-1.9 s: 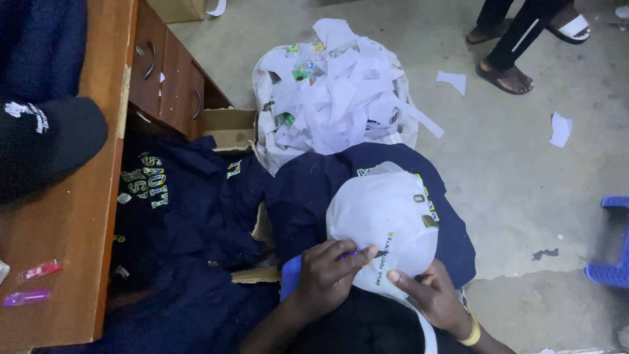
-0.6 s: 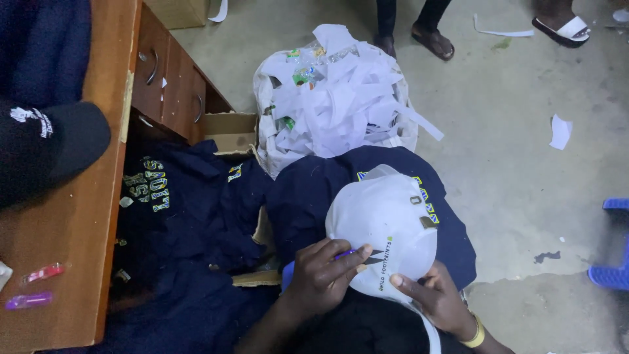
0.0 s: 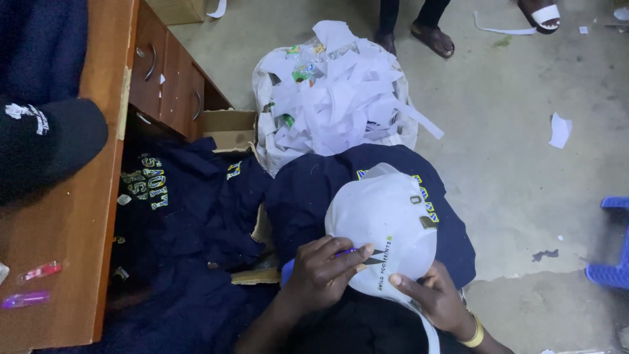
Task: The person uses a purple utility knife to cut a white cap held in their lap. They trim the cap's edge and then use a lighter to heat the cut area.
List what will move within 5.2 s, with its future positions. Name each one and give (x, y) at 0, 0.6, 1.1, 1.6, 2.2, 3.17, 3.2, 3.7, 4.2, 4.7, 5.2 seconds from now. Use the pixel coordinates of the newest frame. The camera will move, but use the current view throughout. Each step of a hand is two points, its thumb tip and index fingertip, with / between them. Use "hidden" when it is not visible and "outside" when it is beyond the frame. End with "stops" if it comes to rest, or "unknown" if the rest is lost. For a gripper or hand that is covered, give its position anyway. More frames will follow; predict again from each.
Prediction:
left hand: (363, 261)/(371, 247) (365, 264)/(373, 247) (354, 256)/(370, 252) (353, 258)/(369, 254) (363, 264)/(378, 259) (366, 274)/(373, 255) (366, 274)/(373, 254) (366, 273)/(375, 253) (365, 272)/(375, 256) (366, 264)/(376, 258) (355, 266)/(380, 259)
right hand: (392, 275)/(379, 254) (391, 276)/(380, 246) (388, 278)/(377, 249) (387, 280)/(376, 247) (402, 273)/(388, 253) (401, 267)/(388, 270) (401, 267)/(388, 270) (401, 267)/(388, 264) (399, 270)/(388, 263) (400, 269)/(387, 256) (402, 270)/(393, 264)

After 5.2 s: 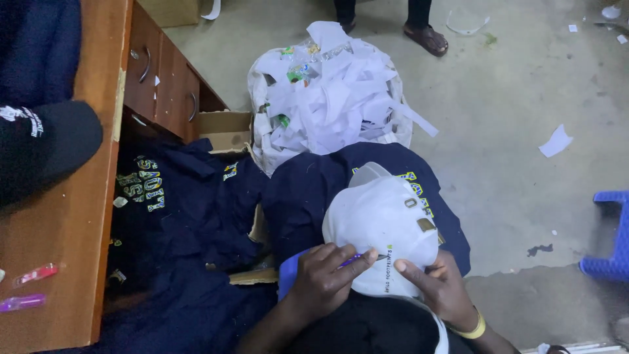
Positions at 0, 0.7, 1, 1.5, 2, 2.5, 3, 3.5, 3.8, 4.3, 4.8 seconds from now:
white cap with lettering: (380, 229) (380, 230) (377, 231) (379, 229) (378, 229) (371, 225) (372, 218) (361, 207) (352, 200) (322, 215) (290, 216)
white cap with lettering: hidden hidden hidden hidden hidden hidden hidden hidden (409, 208) (409, 204) (442, 202)
purple thread snips: (356, 259) (355, 255) (356, 257) (354, 257) (354, 255) (331, 261) (341, 259) (351, 257) (357, 256) (297, 248) (230, 229)
left hand: (351, 261)/(375, 253) (365, 264)/(371, 247) (363, 265)/(371, 248) (365, 264)/(369, 250) (363, 258)/(371, 248) (364, 282)/(358, 249) (331, 253)/(322, 215) (343, 239)/(352, 217) (371, 245)/(369, 220) (315, 248)/(305, 216) (253, 239)/(248, 203)
right hand: (397, 264)/(388, 258) (395, 264)/(384, 253) (394, 265)/(386, 250) (393, 264)/(384, 250) (392, 264)/(385, 247) (393, 243)/(375, 238) (389, 233)/(377, 232) (379, 231)/(368, 227) (370, 236)/(371, 240) (460, 193)/(449, 227) (467, 222)/(458, 210)

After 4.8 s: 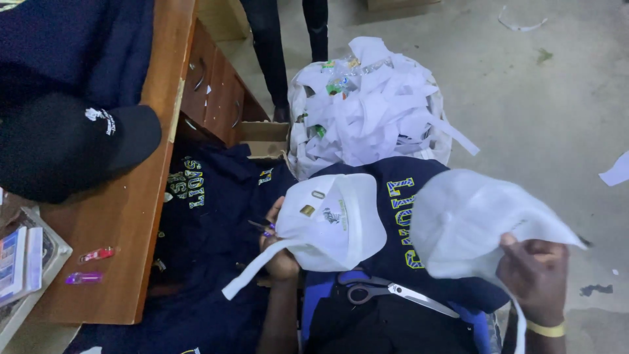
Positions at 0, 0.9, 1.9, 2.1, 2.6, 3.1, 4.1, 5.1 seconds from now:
white cap with lettering: (329, 222) (386, 203) stops
white cap with lettering: (482, 224) (437, 212) (423, 210) (422, 211) (416, 210) (409, 209) (417, 210) (459, 231)
purple thread snips: (266, 230) (310, 225) (405, 268) (386, 261) (397, 271) (353, 268) hidden (284, 250)
left hand: (287, 242)/(284, 207) (323, 226)/(327, 217) (428, 268)/(422, 244) (410, 256)/(409, 259) (415, 259)/(415, 257) (377, 269)/(386, 277) (408, 275)/(412, 289) (296, 230)/(303, 219)
right hand: (509, 248)/(500, 233) (427, 256)/(443, 250) (472, 250)/(418, 254) (430, 269)/(409, 244) (404, 268)/(406, 238) (402, 264)/(405, 271) (405, 264)/(432, 236) (439, 228)/(450, 202)

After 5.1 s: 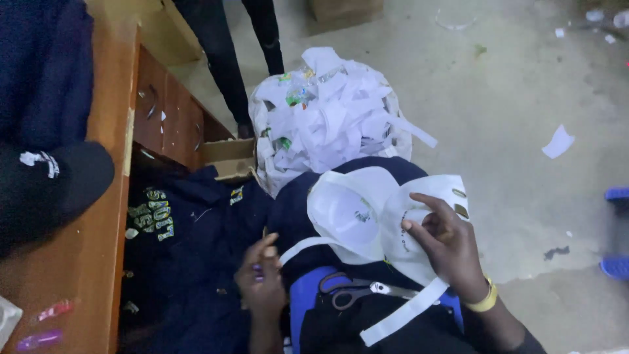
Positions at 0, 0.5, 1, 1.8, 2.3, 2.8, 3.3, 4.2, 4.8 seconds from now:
white cap with lettering: (423, 224) (412, 219) (417, 226) (478, 220) (402, 237) (420, 224) (428, 233) (403, 238) (405, 238)
purple thread snips: (258, 271) (383, 267) (368, 266) (325, 268) (333, 290) (344, 268) (354, 249) (376, 271) (375, 270)
left hand: (268, 249)/(274, 237) (399, 262)/(387, 248) (389, 264)/(385, 271) (336, 265)/(329, 279) (362, 278)/(356, 259) (406, 298)/(430, 289) (354, 258)/(353, 226) (387, 280)/(380, 260) (386, 278)/(380, 260)
right hand: (404, 225)/(411, 198) (411, 220)/(416, 202) (402, 274)/(410, 236) (477, 233)/(488, 214) (386, 259)/(376, 227) (405, 254)/(436, 203) (406, 253)/(433, 276) (398, 252)/(401, 259) (399, 250)/(402, 259)

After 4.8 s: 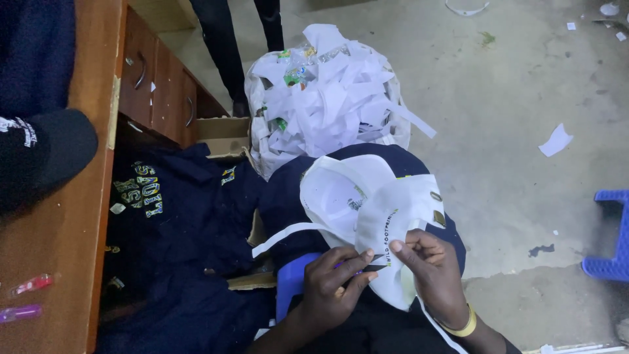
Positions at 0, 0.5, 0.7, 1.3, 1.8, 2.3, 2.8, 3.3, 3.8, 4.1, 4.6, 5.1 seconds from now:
purple thread snips: (366, 263) (367, 263) (368, 263) (377, 262) (379, 260) (379, 262) (379, 263) stops
right hand: (392, 243)/(393, 253) (392, 244)/(390, 248) (393, 244)/(392, 251) (393, 245)/(396, 256) (394, 246)/(398, 259) (396, 244)/(400, 257) (392, 245)/(395, 256) (396, 244)/(403, 261) (396, 243)/(407, 262) (396, 242)/(403, 259) stops

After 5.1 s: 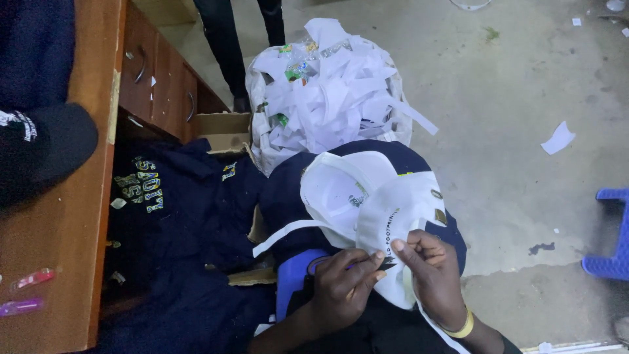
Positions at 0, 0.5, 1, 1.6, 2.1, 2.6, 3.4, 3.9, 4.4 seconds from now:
right hand: (393, 242)/(403, 261) (396, 242)/(401, 257) (397, 241)/(399, 256) (399, 244)/(396, 247) (400, 246)/(397, 249) (399, 245)/(397, 249) (404, 247)/(408, 257) (403, 245)/(402, 251) (401, 250)/(398, 245)

